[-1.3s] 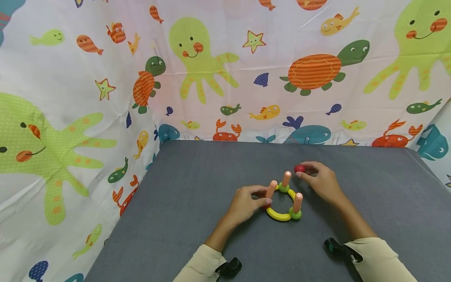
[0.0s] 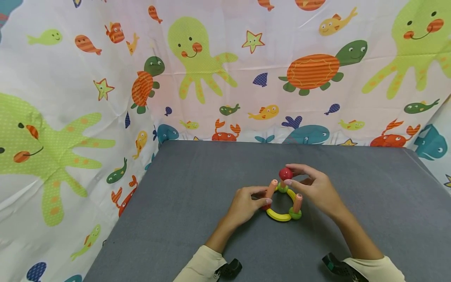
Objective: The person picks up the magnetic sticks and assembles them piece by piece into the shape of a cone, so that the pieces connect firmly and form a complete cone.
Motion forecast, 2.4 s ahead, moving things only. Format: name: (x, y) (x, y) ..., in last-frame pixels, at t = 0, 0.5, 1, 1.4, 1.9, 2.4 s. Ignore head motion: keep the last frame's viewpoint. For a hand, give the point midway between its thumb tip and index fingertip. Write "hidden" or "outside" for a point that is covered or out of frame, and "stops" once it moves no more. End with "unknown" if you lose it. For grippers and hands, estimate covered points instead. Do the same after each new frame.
right hand: (286, 174) (283, 177) (286, 176) (296, 184) (297, 204) (294, 204)

